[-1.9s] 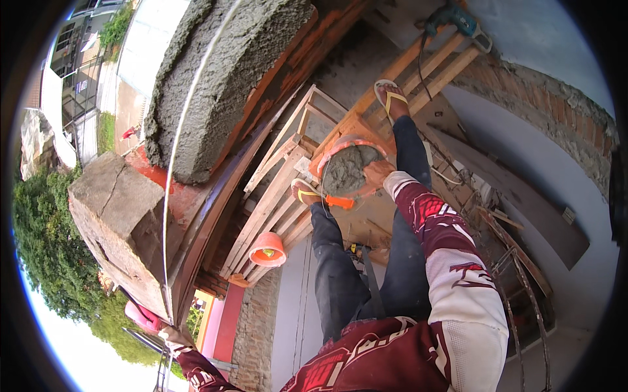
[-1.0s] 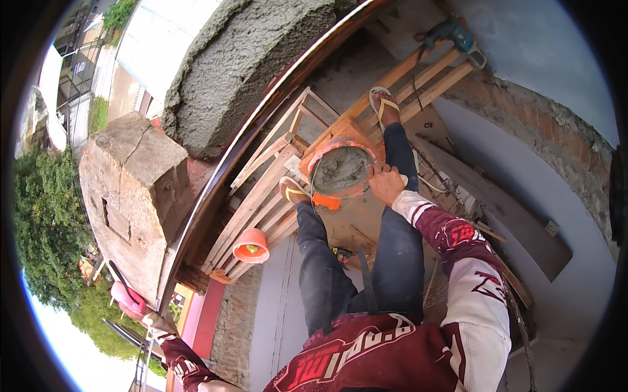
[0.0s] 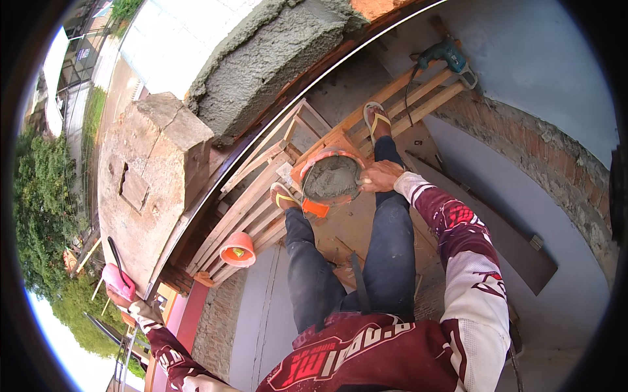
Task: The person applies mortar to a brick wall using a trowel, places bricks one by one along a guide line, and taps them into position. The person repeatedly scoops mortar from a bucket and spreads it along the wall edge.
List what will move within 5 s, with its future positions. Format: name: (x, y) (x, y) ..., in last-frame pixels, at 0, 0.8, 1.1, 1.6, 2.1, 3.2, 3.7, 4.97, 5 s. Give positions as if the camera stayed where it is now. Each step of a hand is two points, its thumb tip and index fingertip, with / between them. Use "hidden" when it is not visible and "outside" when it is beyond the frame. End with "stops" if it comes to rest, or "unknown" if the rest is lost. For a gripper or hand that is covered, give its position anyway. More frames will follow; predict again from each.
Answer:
steel trowel with wooden handle: (357, 183) outside outside outside outside (416, 44) (349, 178) (342, 185) (342, 186)
left hand: (111, 281)/(107, 278) (114, 268)/(114, 267) (117, 265)/(115, 265) (117, 261)/(115, 260) (116, 260)/(114, 260) (112, 266)/(112, 264) (111, 274)/(112, 270) (105, 282)/(105, 278) (106, 283)/(105, 279)
right hand: (367, 189)/(368, 181) outside (485, 47)/(486, 27) (469, 25)/(487, 35) outside (425, 61)/(419, 57) (356, 182)/(356, 177) (350, 189)/(351, 186) (351, 190)/(352, 187)

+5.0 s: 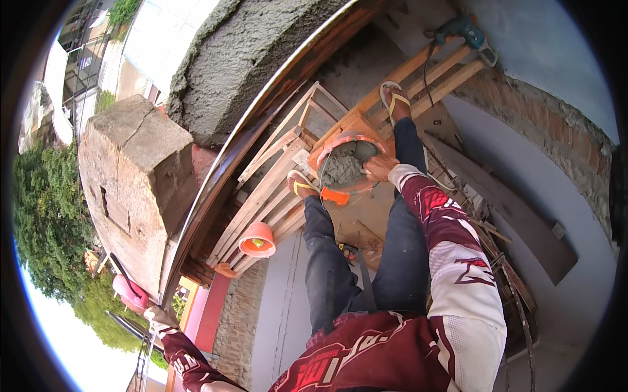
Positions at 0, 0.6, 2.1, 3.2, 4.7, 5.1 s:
steel trowel with wooden handle: (362, 170) (417, 149) hidden hidden (359, 164) (363, 153)
left hand: (121, 287)/(121, 282) (127, 282)/(126, 281) (248, 254)/(255, 249) (259, 249)/(267, 250) (285, 253)/(281, 252) (316, 253)/(286, 238)
right hand: (371, 174)/(372, 170) (440, 162)/(439, 148) unknown

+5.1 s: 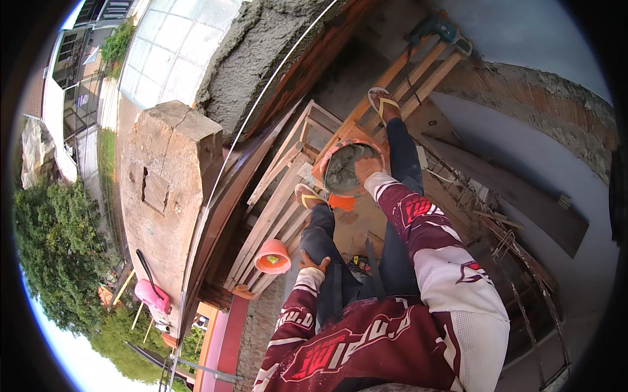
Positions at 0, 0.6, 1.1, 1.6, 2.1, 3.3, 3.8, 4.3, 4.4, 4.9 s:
steel trowel with wooden handle: (361, 160) (365, 162) (364, 166) (367, 175) (400, 138) hidden outside outside hidden outside
left hand: (330, 259)/(300, 250) (328, 252)/(299, 243) (322, 250)/(295, 241) (325, 250)/(297, 242) (325, 243)/(304, 234) (312, 235)/(293, 229) (310, 223)/(293, 217) (306, 226)/(290, 222) (312, 226)/(297, 222) (322, 223)/(309, 220)
right hand: (360, 171)/(362, 168) (367, 172)/(367, 171) (363, 182)/(367, 176) (374, 181)/(375, 174) (413, 156)/(415, 148) unknown

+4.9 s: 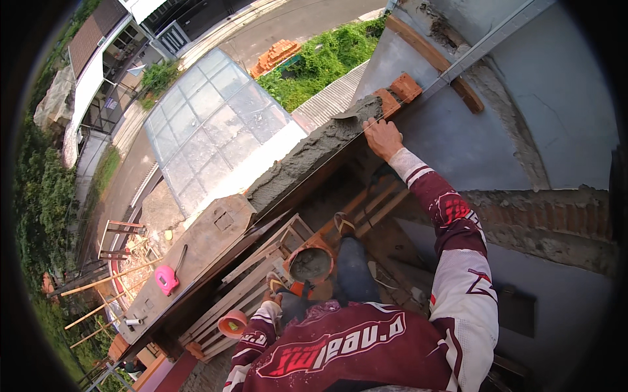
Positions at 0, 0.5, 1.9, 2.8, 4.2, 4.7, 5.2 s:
steel trowel with wooden handle: (359, 119) (359, 168) (318, 268) (317, 272) (385, 112) (405, 131) (382, 130)
left hand: (282, 294)/(272, 290) (277, 294)/(268, 289) (280, 322)/(262, 314) (280, 322)/(261, 313) (288, 300)/(276, 293) (289, 303)/(278, 297) (295, 303)/(284, 296)
right hand: (371, 132)/(370, 127) (365, 182)/(368, 173) (320, 271)/(323, 269) (319, 277)/(322, 274) (388, 114)/(376, 110) (407, 134)/(404, 141) (389, 130)/(388, 139)

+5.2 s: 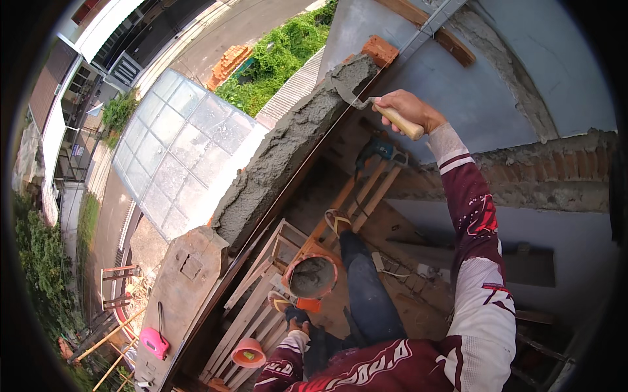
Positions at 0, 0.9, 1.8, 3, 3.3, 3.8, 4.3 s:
steel trowel with wooden handle: (368, 102) (370, 114) (385, 64) (371, 119) (320, 177) (332, 276) (328, 276)
left hand: (307, 323)/(294, 317) (308, 318)/(295, 311) (311, 317)/(301, 313) (302, 323)/(292, 319) (303, 323)/(294, 318) (303, 336)/(294, 333) (302, 317)/(291, 314)
right hand: (377, 99)/(377, 112) (379, 118)/(382, 128) (394, 81)/(400, 78) (376, 120)/(367, 128) (328, 186)/(323, 191) (333, 284)/(337, 280) (332, 283)/(332, 278)

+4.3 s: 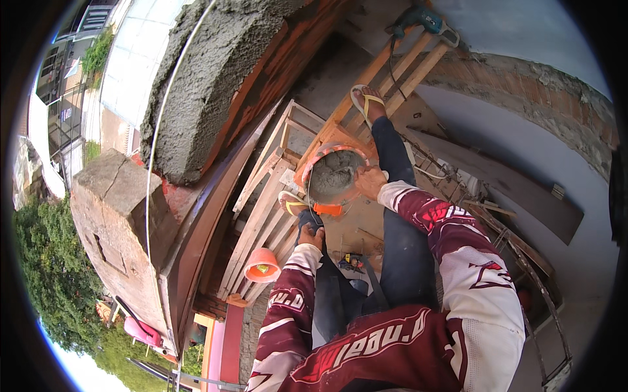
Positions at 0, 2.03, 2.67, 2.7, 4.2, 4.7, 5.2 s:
steel trowel with wooden handle: (355, 173) (431, 77) hidden hidden (341, 180) (342, 175) (347, 181)
left hand: (322, 227)/(308, 223) (302, 235)/(292, 231) (308, 217)/(302, 215) (307, 217)/(301, 216) (314, 219)/(309, 215) (314, 219)/(311, 217) (313, 213)/(316, 214)
right hand: (360, 183)/(360, 176) (449, 106)/(446, 103) unknown

